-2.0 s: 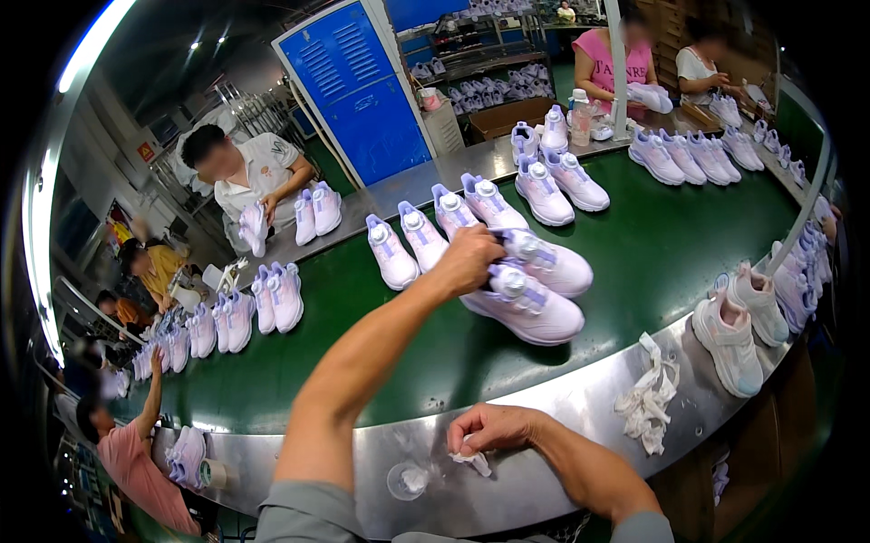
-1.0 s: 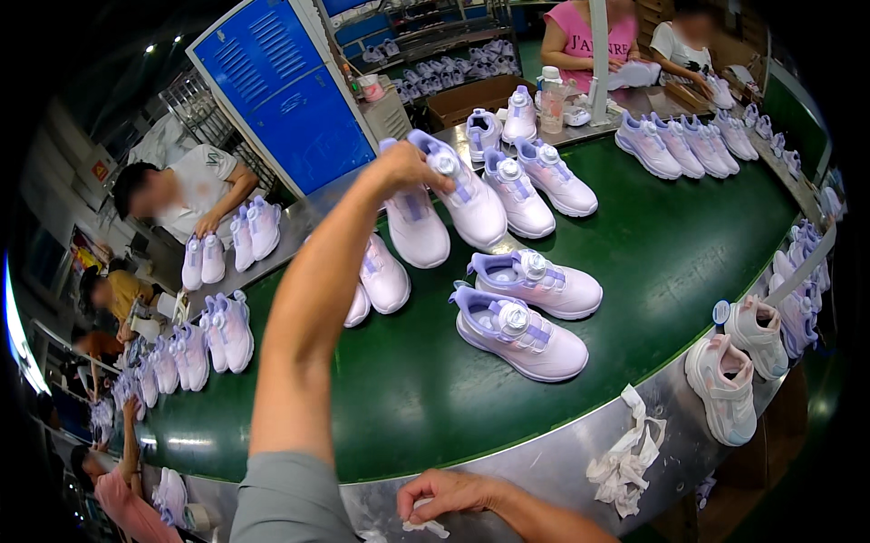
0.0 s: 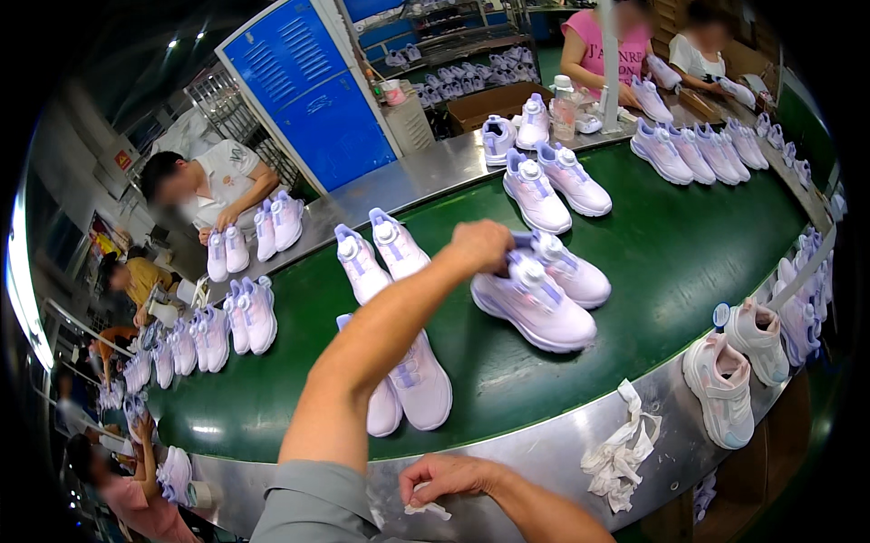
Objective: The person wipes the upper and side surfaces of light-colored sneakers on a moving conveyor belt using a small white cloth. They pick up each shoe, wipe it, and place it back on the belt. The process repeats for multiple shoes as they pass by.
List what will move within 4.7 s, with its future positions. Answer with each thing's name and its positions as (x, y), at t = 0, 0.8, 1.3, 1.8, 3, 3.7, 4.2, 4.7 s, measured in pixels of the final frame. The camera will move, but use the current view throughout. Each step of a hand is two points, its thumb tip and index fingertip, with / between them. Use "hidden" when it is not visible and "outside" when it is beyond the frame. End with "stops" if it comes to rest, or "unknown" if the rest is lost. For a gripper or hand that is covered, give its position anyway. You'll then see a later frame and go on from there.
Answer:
pair of pink and lavender sneakers: (544, 289) (486, 217) stops
pair of pink and lavender sneakers: (402, 379) (402, 379) (402, 379) (402, 379) (405, 372) (280, 492) (274, 493) (241, 503)
pair of pink and lavender sneakers: (382, 257) (382, 257) (384, 254) (373, 256) (341, 284) stops
small white cloth: (428, 509) (426, 509) (430, 508) (429, 507) (423, 499) (377, 529) (359, 522) (281, 521)
left hand: (499, 269)/(507, 257) (356, 265)/(363, 265) (431, 269)/(420, 244) (391, 242)/(386, 212) (370, 347)/(368, 340) (277, 512)/(270, 514) (274, 508)/(272, 511) (246, 529)/(247, 517)
right hand: (413, 507)/(412, 505) (412, 510)/(412, 509) (418, 508)/(418, 506) (415, 508)/(416, 507) (412, 498)/(408, 495) (373, 528)/(370, 521) (370, 522)/(366, 520) (277, 513)/(275, 499)

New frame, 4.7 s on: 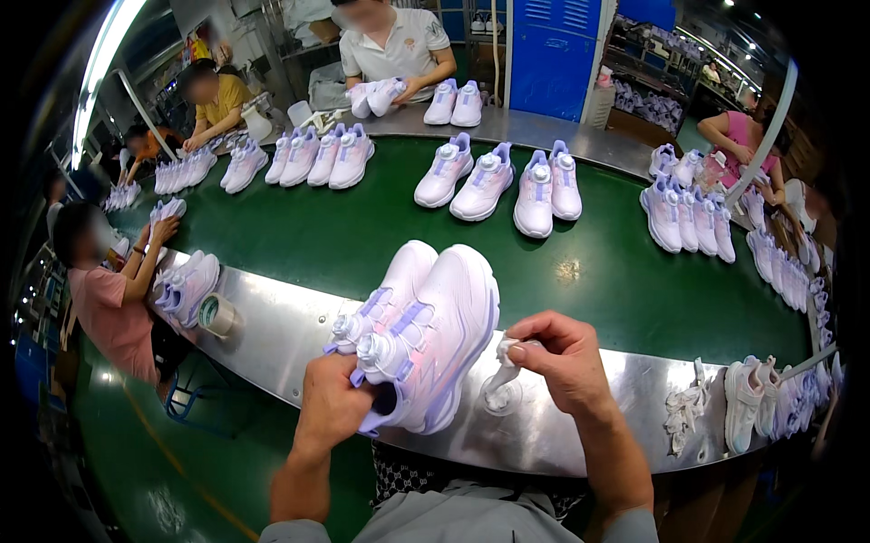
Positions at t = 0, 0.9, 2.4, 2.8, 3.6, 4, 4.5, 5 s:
pair of pink and lavender sneakers: (424, 334) (421, 328) (392, 294) (390, 301) (320, 386) (343, 392) (356, 406) (346, 405)
small white cloth: (504, 364) (517, 319) (453, 374) (440, 374) (408, 338) (383, 379) (386, 372) (394, 379)
left hand: (378, 376)/(385, 360) (377, 374)/(384, 358) (361, 337)/(364, 333) (358, 342)/(364, 335) (271, 395)/(271, 390) (291, 409)/(287, 409) (306, 417)/(307, 415) (288, 411)/(292, 410)
right hand: (511, 351)/(510, 336) (507, 316)/(513, 308) (432, 363)/(430, 352) (421, 362)/(416, 350) (420, 343)/(411, 329) (391, 382)/(383, 373) (369, 376)/(362, 368) (373, 384)/(368, 375)

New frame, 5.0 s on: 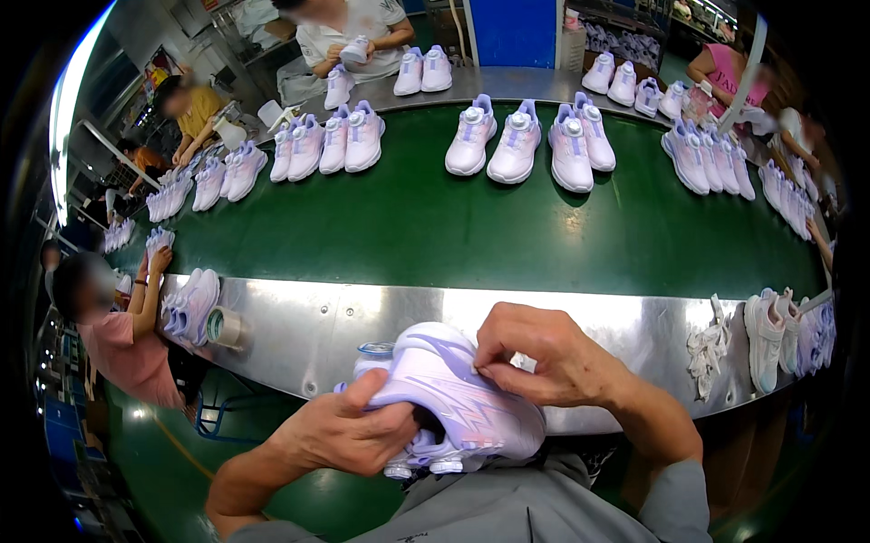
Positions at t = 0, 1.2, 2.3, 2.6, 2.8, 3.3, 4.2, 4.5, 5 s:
pair of pink and lavender sneakers: (453, 398) (670, 151) stops
pair of pink and lavender sneakers: (580, 144) (580, 144) (580, 144) (609, 136) (627, 138) (479, 135) (379, 312) (376, 294) (399, 244)
small white cloth: (514, 362) (558, 283) (542, 301) (540, 303) (539, 304) (546, 295) (477, 380) (503, 349) (479, 276)
left hand: (397, 420)/(400, 418) (622, 114)/(645, 109) (586, 129)/(584, 111) (559, 114)/(572, 117) (574, 114)/(572, 110) (405, 106)/(399, 104) (342, 346)/(329, 347) (329, 336)/(332, 329) (368, 305)/(383, 288)
right hand: (493, 372)/(488, 364) (551, 290)/(549, 287) (540, 302)/(539, 298) (537, 303)/(535, 300) (538, 303)/(537, 301) (543, 292)/(542, 287) (493, 377)/(489, 370) (499, 335)/(491, 329) (493, 255)/(482, 239)

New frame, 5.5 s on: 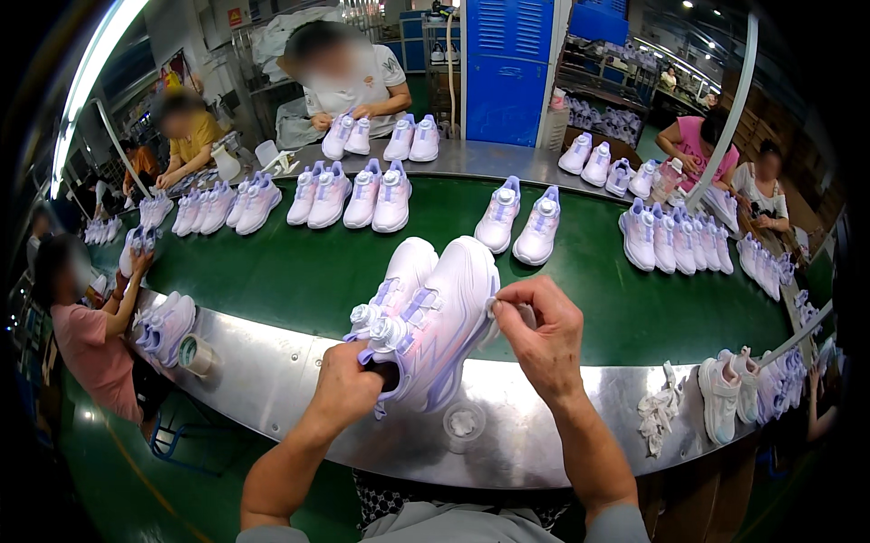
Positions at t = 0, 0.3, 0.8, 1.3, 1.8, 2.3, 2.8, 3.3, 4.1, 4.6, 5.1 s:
pair of pink and lavender sneakers: (428, 320) (434, 323) (437, 299) (436, 291) (419, 274) (421, 275) (428, 293) (343, 345) (369, 429) (365, 432) (355, 422)
small white cloth: (498, 312) (507, 300) (490, 329) (468, 348) (468, 345) (429, 354) (496, 294) (497, 309) (400, 389) (394, 390) (401, 411)
left hand: (379, 366)/(398, 346) (377, 372)/(402, 349) (385, 352)/(405, 327) (387, 335)/(398, 325) (385, 320)/(398, 314) (379, 321)/(391, 314) (382, 342)/(402, 326) (287, 368)/(287, 361) (314, 438)/(315, 435) (304, 446)/(316, 440) (282, 431)/(286, 427)
right hand: (502, 305)/(505, 299) (514, 291)/(516, 289) (478, 322)/(483, 317) (457, 342)/(459, 338) (459, 333)/(457, 325) (442, 362)/(434, 354) (479, 278)/(482, 273) (503, 295)/(501, 283) (383, 401)/(375, 388) (367, 384)/(364, 377) (394, 422)/(388, 411)

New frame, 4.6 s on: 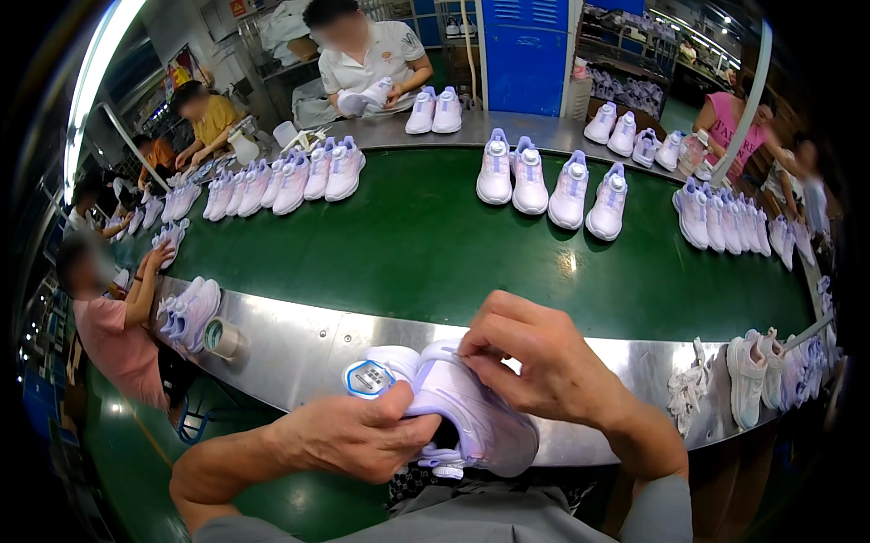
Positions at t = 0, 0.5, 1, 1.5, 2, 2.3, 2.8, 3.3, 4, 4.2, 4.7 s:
pair of pink and lavender sneakers: (455, 410) (448, 401) (436, 384) (460, 372) (673, 212) (688, 229) (682, 207) (682, 207) (682, 207) (682, 207) hidden
pair of pink and lavender sneakers: (587, 197) (587, 197) (587, 197) (587, 197) (587, 197) (587, 197) (587, 197) (689, 188) (672, 238) (681, 234) (409, 282)
small white cloth: (504, 364) (509, 384) (538, 425) (550, 384) (568, 340) (554, 341) (559, 352) (561, 352) (559, 353) (569, 343) (552, 360)
left hand: (394, 430)/(409, 423) (372, 417)/(378, 412) (345, 394)/(358, 389) (376, 382)/(388, 371) (637, 175)/(640, 175) (677, 197)/(679, 197) (637, 178)/(621, 159) (607, 181)/(616, 179) (593, 232)/(591, 223) (600, 230)/(599, 226) (391, 284)/(378, 283)
right hand: (476, 360)/(474, 354) (500, 395)/(497, 386) (545, 429)/(540, 420) (566, 405)/(567, 396) (569, 329)/(570, 323) (553, 333)/(552, 327) (555, 341)/(551, 338) (557, 339)/(553, 339) (556, 340)/(553, 336) (566, 330)/(561, 324) (550, 366)/(549, 355)

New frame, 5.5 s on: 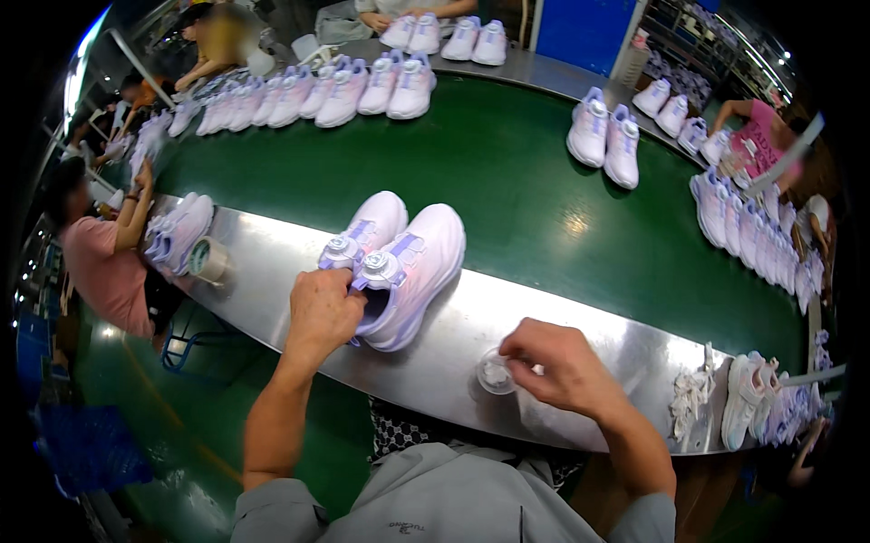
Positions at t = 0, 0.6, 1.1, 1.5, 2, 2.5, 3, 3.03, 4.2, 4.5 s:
pair of pink and lavender sneakers: (397, 269) (425, 262) (418, 259) (410, 249) (414, 271) (407, 247) (396, 207) (393, 209) (286, 338) (328, 357)
small white cloth: (499, 364) (482, 351) (476, 339) (470, 340) (518, 266) (474, 321) (421, 329) (434, 350) (384, 322) (364, 337)
left hand: (356, 293)/(349, 289) (370, 311)/(375, 292) (363, 315)/(372, 296) (367, 310)/(368, 300) (365, 328)/(368, 320) (362, 298)/(366, 289) (355, 255)/(359, 250) (354, 256)/(358, 251) (230, 352)/(232, 341) (271, 379)/(275, 375)
right hand: (515, 364)/(508, 358) (484, 340)/(484, 324) (464, 338)/(470, 321) (462, 337)/(462, 322) (519, 250)/(524, 242) (454, 310)/(458, 299) (422, 338)/(416, 329) (425, 338)/(419, 328) (404, 324)/(389, 303) (368, 354)/(349, 336)

